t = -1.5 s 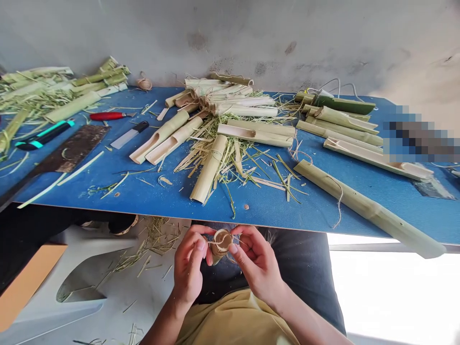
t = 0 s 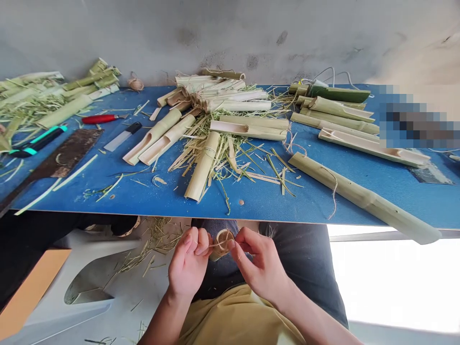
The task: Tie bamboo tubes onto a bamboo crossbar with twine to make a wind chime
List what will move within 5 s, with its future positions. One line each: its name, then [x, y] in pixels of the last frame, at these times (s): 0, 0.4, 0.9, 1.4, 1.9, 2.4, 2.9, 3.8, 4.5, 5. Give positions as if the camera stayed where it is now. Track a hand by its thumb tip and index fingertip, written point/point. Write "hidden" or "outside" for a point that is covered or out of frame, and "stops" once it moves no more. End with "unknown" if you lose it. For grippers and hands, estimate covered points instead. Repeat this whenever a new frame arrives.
short bamboo tube: [222, 243] [221, 241] [217, 237] [223, 236] [229, 235] [228, 246] [226, 249] [228, 253] [219, 249] [217, 257]
length of jute twine: [218, 244] [217, 241] [215, 244] [223, 240] [229, 273] [234, 239] [227, 241] [227, 246] [216, 255] [214, 258]
left hand: [192, 234]/[189, 255] [192, 228]/[186, 248] [197, 258]/[201, 274] [202, 267]/[207, 274] [223, 238]/[239, 241] [219, 245]/[226, 247] [217, 246]/[223, 249] [218, 246]/[225, 246] [203, 242]/[216, 248] [202, 240]/[202, 259]
right hand: [228, 241]/[239, 254] [231, 235]/[240, 251] [215, 252]/[229, 238] [219, 258]/[215, 257] [221, 268]/[213, 264] [232, 242]/[239, 239] [230, 247]/[228, 245] [233, 247]/[231, 262] [228, 244]/[231, 246] [223, 246]/[234, 261]

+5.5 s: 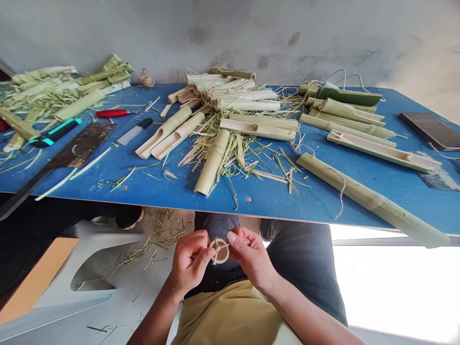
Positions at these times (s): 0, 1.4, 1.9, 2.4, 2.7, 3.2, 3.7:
short bamboo tube: [219, 251] [228, 244] [228, 246] [223, 243] [223, 239] [217, 247] [171, 265]
length of jute twine: [218, 249] [219, 230] [221, 231] [216, 231] [216, 230] [214, 237] [212, 249]
left hand: [213, 245]/[198, 263] [213, 236]/[212, 251] [216, 240]/[213, 255] [208, 240]/[209, 254] [208, 234]/[211, 248] [203, 246]/[211, 235] [149, 270]/[166, 241]
right hand: [230, 235]/[245, 249] [220, 213]/[237, 234] [221, 213]/[231, 231] [226, 214]/[235, 238] [224, 214]/[239, 233] [226, 219]/[234, 240] [249, 248]/[262, 263]

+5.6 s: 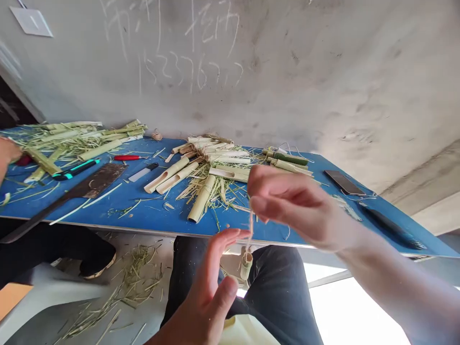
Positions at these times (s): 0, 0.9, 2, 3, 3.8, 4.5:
short bamboo tube: [245, 267] [224, 295] [227, 298] stops
length of jute twine: [251, 228] [85, 293] [207, 256] [192, 252] [201, 223] [219, 203]
left hand: [232, 281]/[234, 249] outside/[42, 295] [233, 211]/[233, 215] [219, 216]/[217, 222] [216, 199]/[200, 210] [214, 198]/[211, 200]
right hand: [255, 193]/[264, 227] [158, 190]/[160, 198] [246, 225]/[242, 231] [223, 222]/[219, 226] [234, 194]/[231, 195] [238, 193]/[236, 194]

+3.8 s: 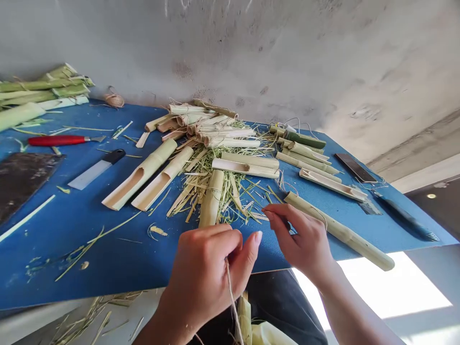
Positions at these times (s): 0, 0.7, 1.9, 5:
length of jute twine: [231, 286] [251, 234] [260, 245] outside
left hand: [252, 235]/[228, 266] [248, 234]/[244, 240] [257, 243]/[265, 230] [258, 246]/[264, 245]
right hand: [270, 211]/[262, 213] [273, 208]/[267, 209] [268, 244]/[261, 252] unknown

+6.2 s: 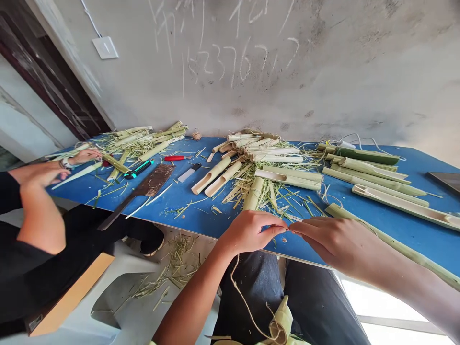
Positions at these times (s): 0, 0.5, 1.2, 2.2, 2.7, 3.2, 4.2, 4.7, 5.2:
long bamboo crossbar: [395, 243] [395, 243] [395, 243] [395, 243] [395, 243] [401, 244] [412, 248] [414, 251] [404, 253]
length of jute twine: [233, 275] [234, 277] [254, 290] [273, 275] [288, 334] [282, 325] [300, 313] [296, 317] [290, 315]
left hand: [285, 229]/[288, 231] [281, 227]/[285, 231] [290, 231]/[293, 234] [312, 202]/[317, 201] [355, 239]/[356, 246] [323, 224]/[321, 232] [355, 242]/[357, 244] [357, 247]/[356, 252] [348, 243]/[351, 250]
right hand: [302, 231]/[288, 232] [300, 228]/[288, 233] [336, 234]/[323, 238] [371, 230]/[352, 233] [393, 237]/[370, 238] [380, 239]/[379, 231] [401, 229]/[376, 231] [409, 232]/[381, 231] [396, 237]/[377, 226]

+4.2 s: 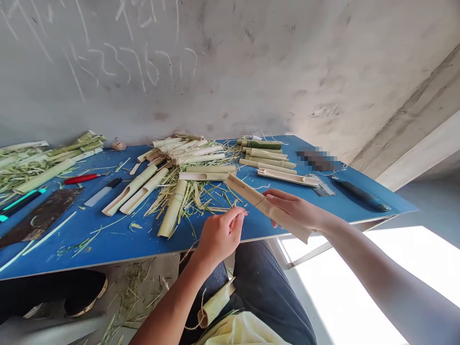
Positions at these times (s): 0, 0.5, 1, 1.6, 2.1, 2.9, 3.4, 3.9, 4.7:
long bamboo crossbar: [267, 208] [267, 210] [264, 213] [258, 209] [258, 206] [263, 215] stops
length of jute twine: [203, 295] [198, 301] [198, 301] [198, 260] [207, 256] [214, 256] [221, 274] [223, 277] [211, 318]
left hand: [242, 215]/[247, 216] [242, 219]/[247, 222] [240, 218]/[246, 222] [256, 223]/[257, 214] [263, 226]/[261, 212] [246, 209]/[251, 210] [249, 208]/[254, 204] [245, 212]/[253, 212] [272, 238]/[276, 228]
right hand: [263, 196]/[258, 202] [265, 197]/[260, 201] [260, 203]/[259, 198] [255, 202]/[256, 212] [256, 194]/[254, 199] [255, 201]/[257, 208] [255, 203]/[259, 211] [255, 204]/[259, 212] [259, 203]/[261, 209]

